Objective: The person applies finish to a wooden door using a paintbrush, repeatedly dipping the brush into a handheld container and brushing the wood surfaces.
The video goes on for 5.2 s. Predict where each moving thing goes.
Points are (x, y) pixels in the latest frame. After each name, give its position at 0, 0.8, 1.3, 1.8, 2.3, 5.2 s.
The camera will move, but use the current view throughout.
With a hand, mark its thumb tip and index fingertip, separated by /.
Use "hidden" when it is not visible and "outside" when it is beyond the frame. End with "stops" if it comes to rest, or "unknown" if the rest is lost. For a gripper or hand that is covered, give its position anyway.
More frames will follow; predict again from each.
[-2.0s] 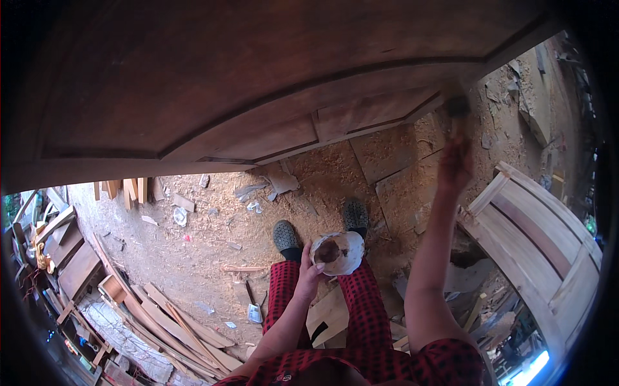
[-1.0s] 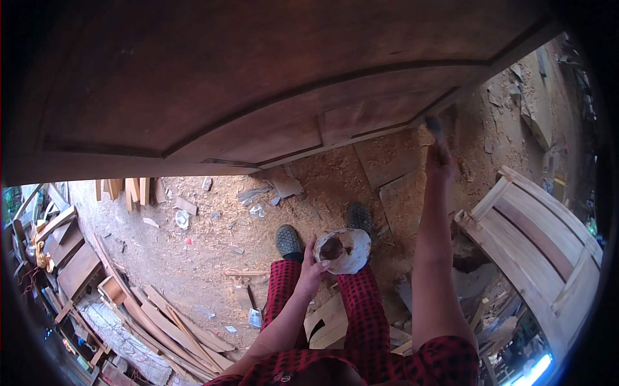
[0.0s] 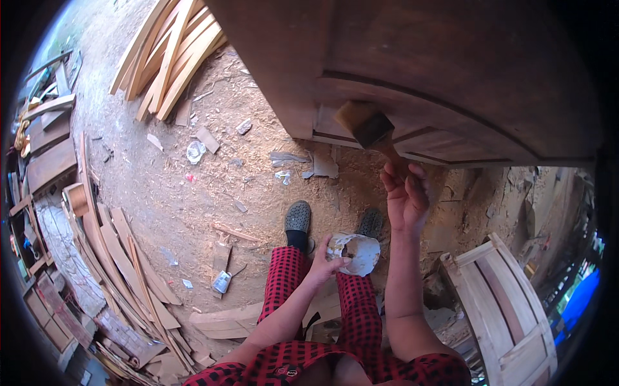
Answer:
wooden-handled paintbrush: (380, 139) (328, 151) (304, 128) (367, 155) (401, 168) hidden
left hand: (346, 261)/(330, 237) (349, 267)/(335, 240) (354, 266)/(341, 240) (354, 265)/(343, 238) (339, 264)/(331, 237) unknown
right hand: (409, 181)/(411, 164) (341, 163)/(336, 156) (324, 161)/(318, 147) (373, 176)/(365, 168) (396, 207)/(391, 195) unknown

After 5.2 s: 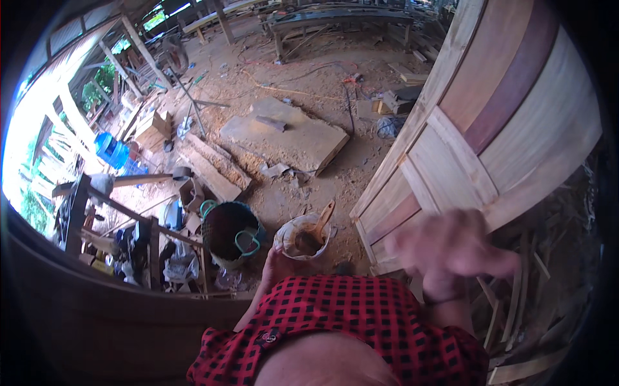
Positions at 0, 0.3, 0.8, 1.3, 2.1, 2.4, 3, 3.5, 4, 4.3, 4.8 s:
wooden-handled paintbrush: (318, 228) (358, 182) (374, 151) (358, 117) (461, 50) hidden (450, 87) hidden hidden (485, 49) (524, 20)
white plastic container of wood finish: (302, 239) (336, 197) (368, 157) (353, 116) (368, 125) (366, 129) (368, 133) (366, 139) (373, 140) (380, 143) (383, 147)
left hand: (276, 249)/(290, 234) (311, 200)/(321, 191) (355, 147)/(357, 147) (340, 106)/(347, 113) (351, 112)/(363, 123) (349, 113)/(364, 128) (353, 116)/(365, 134) (350, 124)/(361, 139) (358, 127)/(367, 139) (365, 129)/(373, 143) (369, 129)/(379, 144)
right hand: (516, 257)/(467, 269) (369, 176)/(378, 155) (377, 151)/(381, 148) (360, 120)/(359, 117) (468, 50)/(468, 46) unknown

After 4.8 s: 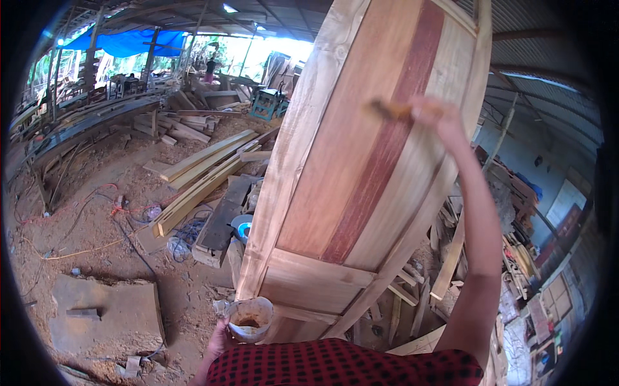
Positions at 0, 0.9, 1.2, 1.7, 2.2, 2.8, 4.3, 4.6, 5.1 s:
wooden-handled paintbrush: (397, 112) (353, 255) (435, 96) (362, 264) (469, 65) (401, 239) (352, 272) (278, 291) (315, 112)
white plastic container of wood finish: (249, 318) (254, 314) (260, 316) (266, 310) (268, 310) (276, 306) (288, 288) (265, 293) (232, 299)
left hand: (225, 317)/(235, 313) (230, 311)/(243, 310) (237, 313)/(250, 311) (244, 305)/(257, 304) (245, 307)/(255, 301) (253, 301)/(260, 297) (268, 286)/(264, 277) (249, 294)/(242, 278) (205, 295)/(220, 291)
right hand: (414, 112)/(411, 101) (365, 265)/(361, 255) (443, 109)/(440, 102) (372, 272)/(366, 267) (473, 71)/(471, 59) (409, 260)/(408, 253) (372, 284)/(372, 276) (280, 299)/(280, 292) (320, 142)/(318, 123)

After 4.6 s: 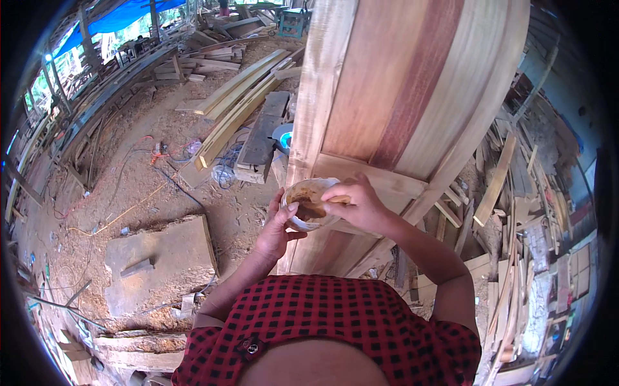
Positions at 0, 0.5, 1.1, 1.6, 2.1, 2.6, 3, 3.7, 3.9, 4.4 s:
wooden-handled paintbrush: (324, 200) (342, 0) (317, 131) (376, 65) (391, 195) (352, 189) (415, 200) (450, 190) (400, 247) (512, 86)
white plastic container of wood finish: (310, 204) (276, 215) (236, 234) (243, 233) (252, 251) (268, 256) (273, 258) (304, 266) (304, 270) (293, 278)
left hand: (294, 206)/(286, 191) (248, 215)/(264, 209) (209, 234)/(230, 233) (214, 235)/(234, 233) (225, 251)/(243, 246) (242, 258)/(256, 251) (247, 262)/(262, 252) (280, 264)/(289, 259) (280, 268)/(286, 263) (272, 281)/(281, 271)
right hand: (327, 209)/(326, 202) (353, 30)/(348, 11) (326, 147)/(324, 138) (378, 101)/(379, 83) (397, 216)/(400, 208) (336, 221)/(336, 211) (418, 214)/(418, 209) (445, 216)/(450, 202) (401, 262)/(401, 250) (520, 104)/(521, 91)

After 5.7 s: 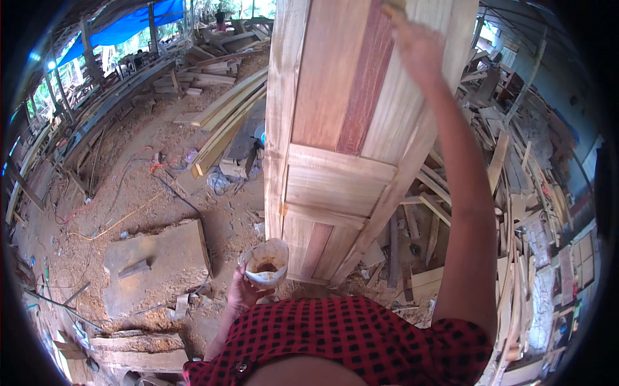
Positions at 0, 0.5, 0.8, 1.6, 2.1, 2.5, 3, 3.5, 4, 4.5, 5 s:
wooden-handled paintbrush: (396, 14) (318, 150) outside (306, 163) (407, 188) (278, 164) (382, 201) (286, 194) (297, 189) (308, 196) (327, 211)
white plastic container of wood finish: (265, 263) (271, 269) (262, 273) (276, 269) (264, 272) (236, 268) (230, 267) (240, 263) (243, 273) (240, 276) (242, 279)
left hand: (240, 264)/(254, 260) (247, 271)/(261, 266) (238, 275)/(254, 269) (256, 266)/(262, 264) (243, 272)/(253, 270) (215, 266)/(232, 269) (207, 261)/(220, 265) (219, 258)/(228, 258) (222, 267)/(228, 269) stops
right hand: (396, 34)/(397, 20) (327, 164)/(322, 155) (366, 5)/outside (315, 185)/(312, 176) (410, 208)/(412, 200) (277, 197)/(277, 189) (381, 215)/(382, 211) (296, 209)/(296, 204) (312, 201)/(313, 196) (326, 199)/(327, 198) (347, 220)/(347, 217)

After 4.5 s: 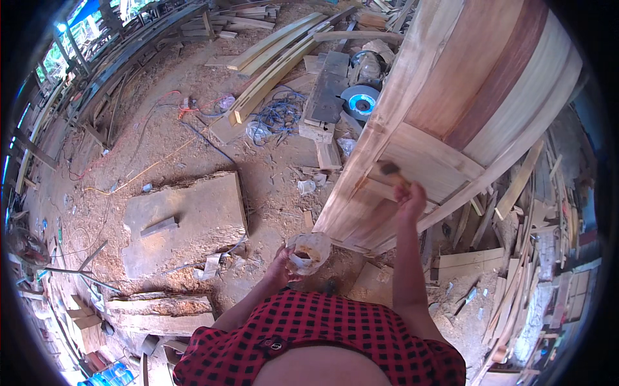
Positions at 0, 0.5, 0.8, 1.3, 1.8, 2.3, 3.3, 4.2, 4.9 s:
wooden-handled paintbrush: (397, 175) (409, 193) (438, 179) (425, 207) (477, 197) (457, 215) (484, 187) (477, 193) (382, 147)
white plastic container of wood finish: (309, 253) (310, 256) (313, 252) (335, 253) (342, 254) (350, 256) (343, 255) (322, 253) (298, 258)
left hand: (289, 248)/(288, 244) (294, 250)/(292, 246) (295, 244)/(299, 246) (324, 244)/(324, 243) (330, 244)/(329, 245) (344, 245)/(339, 248) (335, 246)/(335, 248) (305, 247)/(311, 248) (280, 260)/(283, 251)
right hand: (416, 183)/(414, 181) (429, 207)/(427, 203) (451, 195)/(452, 195) (435, 217)/(438, 217) (483, 218)/(484, 217) (463, 224)/(465, 224) (472, 197)/(474, 195) (468, 205)/(471, 202) (372, 181)/(365, 169)

